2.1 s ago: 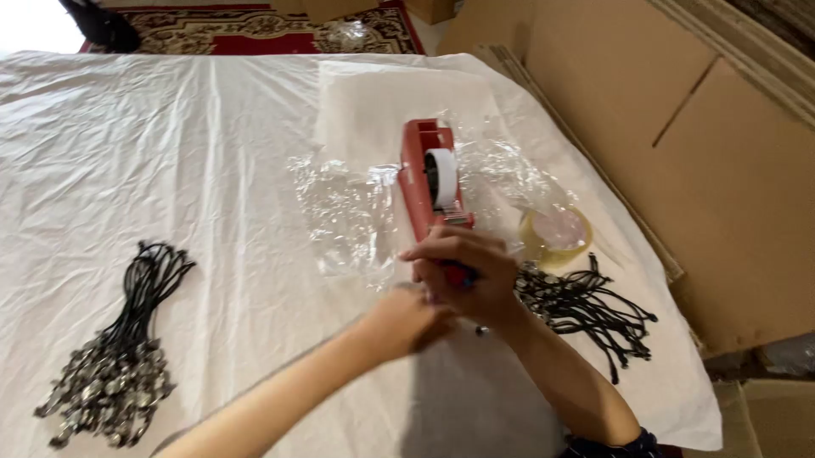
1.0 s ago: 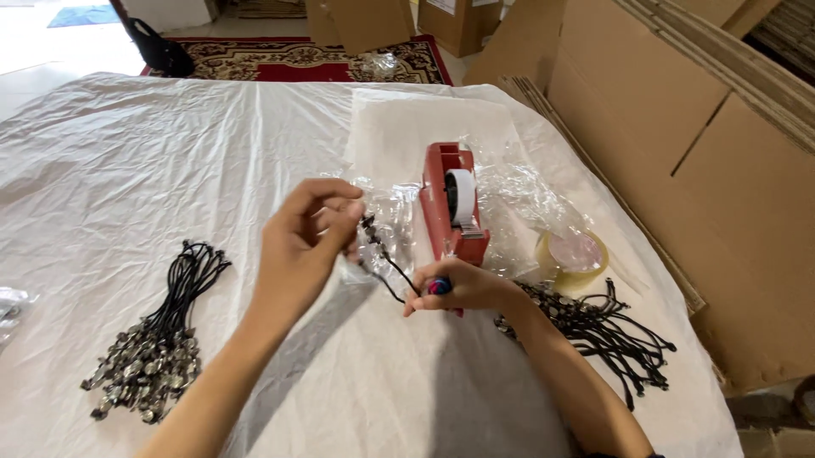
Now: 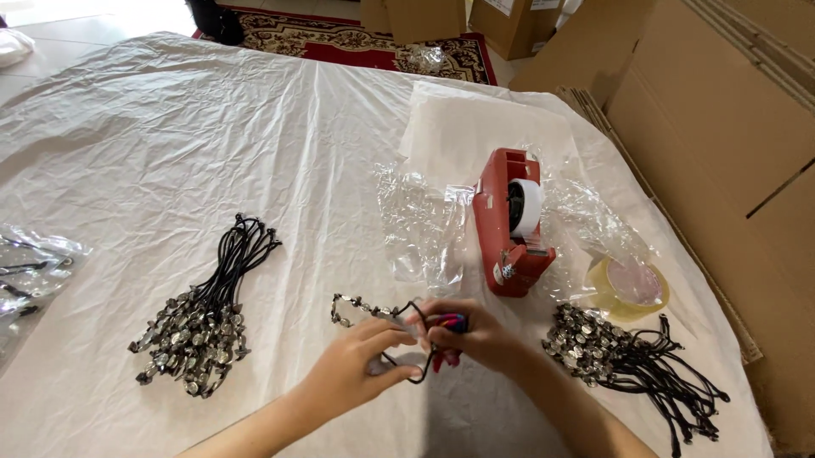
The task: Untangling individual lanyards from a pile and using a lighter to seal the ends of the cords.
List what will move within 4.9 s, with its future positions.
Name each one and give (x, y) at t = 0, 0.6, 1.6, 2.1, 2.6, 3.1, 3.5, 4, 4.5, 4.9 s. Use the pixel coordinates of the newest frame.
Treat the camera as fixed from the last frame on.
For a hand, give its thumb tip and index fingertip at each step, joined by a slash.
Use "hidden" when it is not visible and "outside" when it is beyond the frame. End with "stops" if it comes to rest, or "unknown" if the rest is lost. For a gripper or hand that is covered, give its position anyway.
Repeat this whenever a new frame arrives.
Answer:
small pink multicolored cloth: (448, 328) (444, 330) (410, 332) (416, 332) (417, 337) (435, 305) (417, 333) (414, 343) (424, 332) (416, 334)
black cord lanyard with silver beads: (386, 318) (387, 321) (372, 333) (374, 343) (369, 323) (368, 325) (353, 315) (351, 322) (357, 325) (344, 304)
left hand: (420, 376)/(413, 346) (406, 348)/(410, 333) (399, 341)/(403, 334) (393, 330)/(400, 322) (313, 278)/(315, 265) (319, 279)/(320, 266) (295, 265)/(298, 251) (306, 280)/(308, 266) (291, 279)/(293, 267) (254, 260)/(257, 245)
right hand: (432, 333)/(407, 320) (419, 329)/(422, 326) (418, 337)/(416, 334) (409, 337)/(400, 321) (424, 343)/(408, 330) (449, 298)/(423, 300) (418, 335)/(411, 327) (401, 357)/(394, 341) (420, 324)/(424, 341) (409, 343)/(399, 336)

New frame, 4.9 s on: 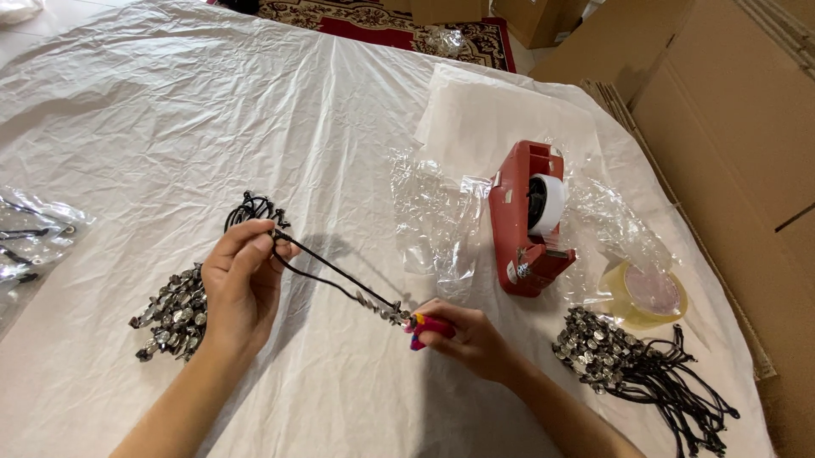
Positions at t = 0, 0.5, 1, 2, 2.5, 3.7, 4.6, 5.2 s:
small pink multicolored cloth: (429, 328) (447, 311) (433, 306) (436, 311) (432, 328) (454, 301) (425, 339) (421, 335)
black cord lanyard with silver beads: (357, 293) (384, 293) (396, 315) (387, 313) (374, 310) (403, 310) (395, 306) (401, 314)
left hand: (266, 242)/(270, 225) (336, 270)/(337, 240) (396, 329)/(400, 313) (406, 331)/(406, 301) (403, 316)/(407, 321) (407, 328)/(407, 322) (409, 331)/(412, 325) (397, 313)/(397, 310)
right hand: (421, 337)/(411, 329) (452, 298)/(436, 300) (445, 304)/(424, 294) (441, 310)/(417, 299) (425, 336)/(410, 334) (471, 291)/(439, 278) (416, 342)/(422, 355) (415, 353)/(408, 332)

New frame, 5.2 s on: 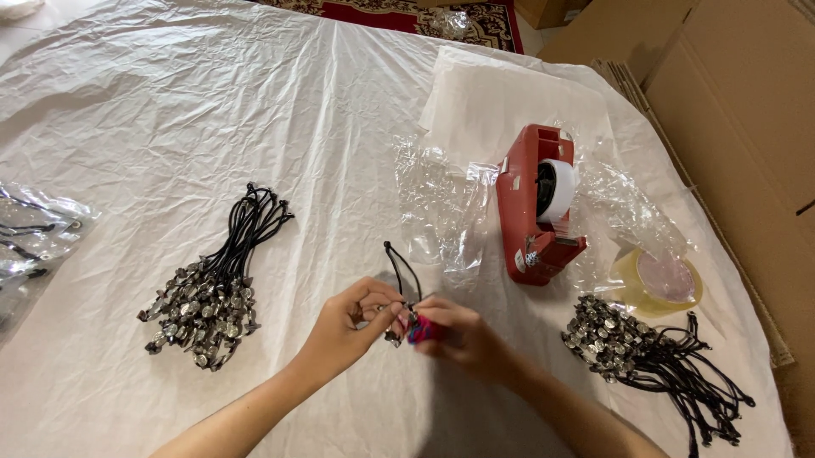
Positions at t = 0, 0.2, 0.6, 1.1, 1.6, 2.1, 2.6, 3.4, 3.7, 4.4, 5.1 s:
small pink multicolored cloth: (424, 331) (442, 316) (441, 309) (446, 297) (413, 361) (440, 312) (428, 319) (440, 321) (430, 323) (440, 313) (434, 306)
left hand: (400, 309)/(399, 305) (395, 306)/(397, 301) (415, 330)/(412, 304) (403, 309)/(405, 310) (410, 321)/(413, 316) (398, 304)/(401, 295) (407, 316)/(408, 307) (414, 324)/(412, 315) (418, 328)/(417, 318) (402, 313)/(402, 308) (412, 321)/(413, 318)
right hand: (418, 349)/(411, 328) (430, 325)/(428, 331) (433, 317)/(434, 330) (457, 296)/(431, 288) (416, 384)/(400, 326) (447, 293)/(442, 269) (430, 330)/(424, 306) (430, 318)/(433, 334) (430, 318)/(424, 337) (432, 316)/(435, 326) (442, 308)/(423, 293)

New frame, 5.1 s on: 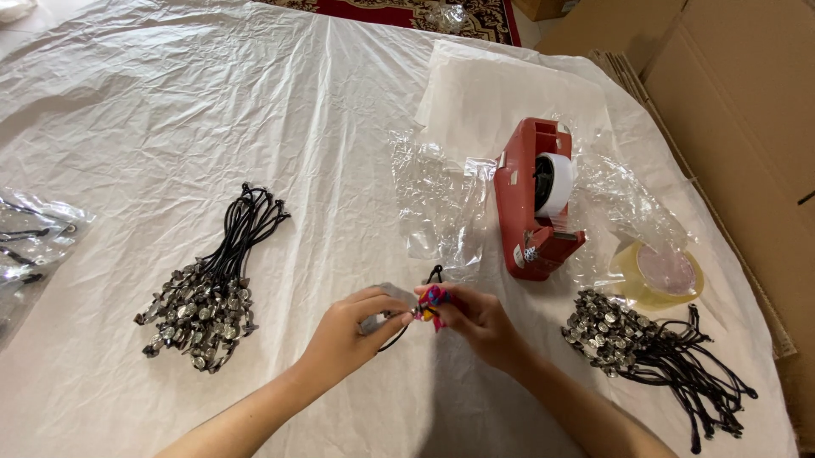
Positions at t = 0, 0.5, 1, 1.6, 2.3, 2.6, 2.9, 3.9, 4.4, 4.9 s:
small pink multicolored cloth: (432, 304) (433, 324) (442, 305) (440, 305) (463, 287) (466, 292) (427, 336) (447, 312) (467, 225) (362, 188)
black cord lanyard with silver beads: (402, 318) (411, 310) (411, 316) (405, 322) (380, 322) (394, 320) (400, 342) (387, 330) (360, 296) (255, 283)
left hand: (410, 319)/(410, 316) (408, 330)/(410, 328) (411, 325)/(411, 322) (415, 326)/(409, 325) (350, 288)/(354, 295) (403, 309)/(387, 261) (423, 341)/(421, 329) (407, 317)/(417, 302) (377, 315)/(378, 310) (224, 360)/(222, 315)
right hand: (439, 306)/(421, 290) (419, 331)/(412, 317) (439, 305)/(431, 297) (441, 313)/(430, 292) (454, 291)/(454, 280) (464, 291)/(458, 278) (432, 338)/(423, 319) (418, 334)/(418, 296) (402, 222)/(408, 218) (322, 189)/(326, 182)

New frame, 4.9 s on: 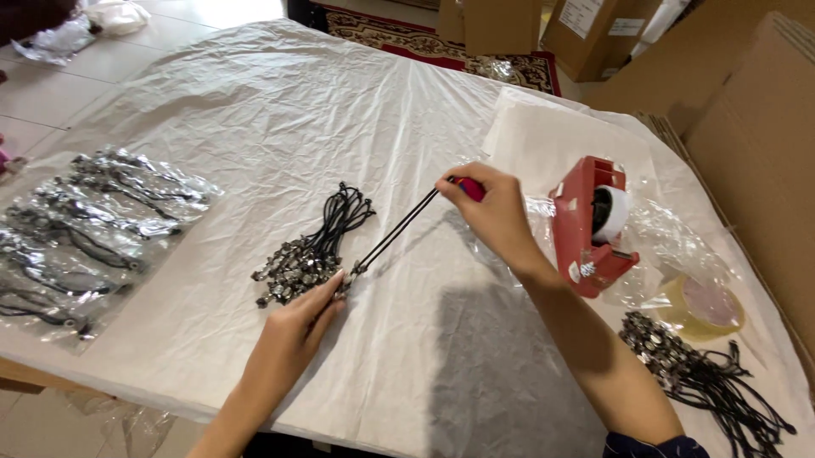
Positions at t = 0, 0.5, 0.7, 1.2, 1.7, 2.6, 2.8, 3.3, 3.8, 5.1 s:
small pink multicolored cloth: (470, 188) (398, 200) (397, 210) (377, 214) (381, 212) (350, 207) (357, 205) (372, 200) (427, 219) (721, 368)
black cord lanyard with silver beads: (377, 251) (348, 260) (348, 262) (349, 265) (352, 274) (345, 269) (344, 268) (346, 260) (351, 255) hidden
left hand: (339, 312)/(342, 275) (325, 330)/(317, 287) (325, 328)/(307, 290) (314, 320)/(313, 308) (330, 333)/(328, 325) (306, 332)/(305, 324) (307, 328)/(300, 320) (312, 330)/(310, 302) (330, 318)/(320, 289) (448, 338)/(445, 327)
right hand: (438, 185)/(441, 180) (378, 199)/(384, 192) (378, 213)/(377, 201) (377, 220)/(373, 223) (375, 224)/(374, 225) (351, 204)/(342, 211) (362, 189)/(352, 195) (379, 201)/(367, 203) (420, 225)/(403, 213) (692, 373)/(692, 355)

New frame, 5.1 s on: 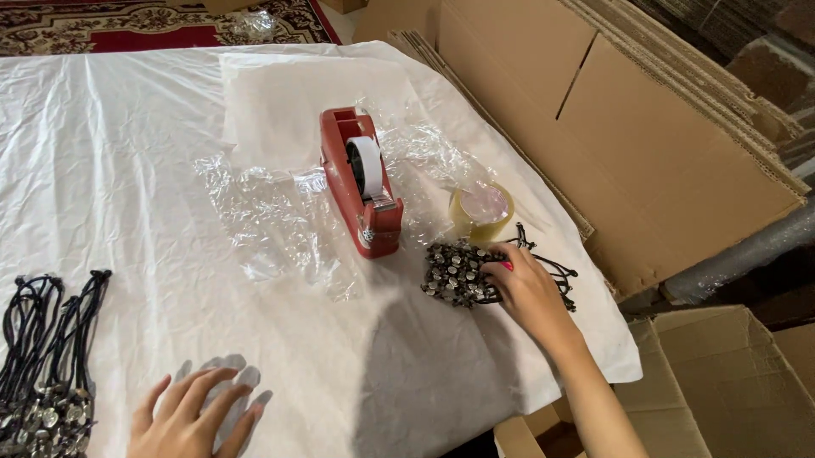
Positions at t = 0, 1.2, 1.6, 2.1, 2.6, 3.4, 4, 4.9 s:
small pink multicolored cloth: (506, 266) (349, 251) (334, 328) (390, 313) (248, 370) (232, 389) (244, 354) (265, 342)
black cord lanyard with silver beads: hidden (269, 319) (177, 347) (263, 382) (237, 395) (221, 410) (244, 387) (254, 386)
left hand: (254, 398)/(246, 387) (232, 329)/(250, 296) (40, 350)/(72, 316) (199, 429)/(199, 415) (183, 448)/(179, 433) (183, 445)/(176, 415) (222, 385)/(219, 379) (225, 386)/(229, 376)
right hand: (490, 282)/(484, 267) (307, 285)/(294, 259) (312, 365)/(311, 355) (372, 330)/(374, 328) (253, 379)/(236, 381) (240, 385)/(230, 396) (247, 353)/(226, 332) (256, 335)/(249, 339)

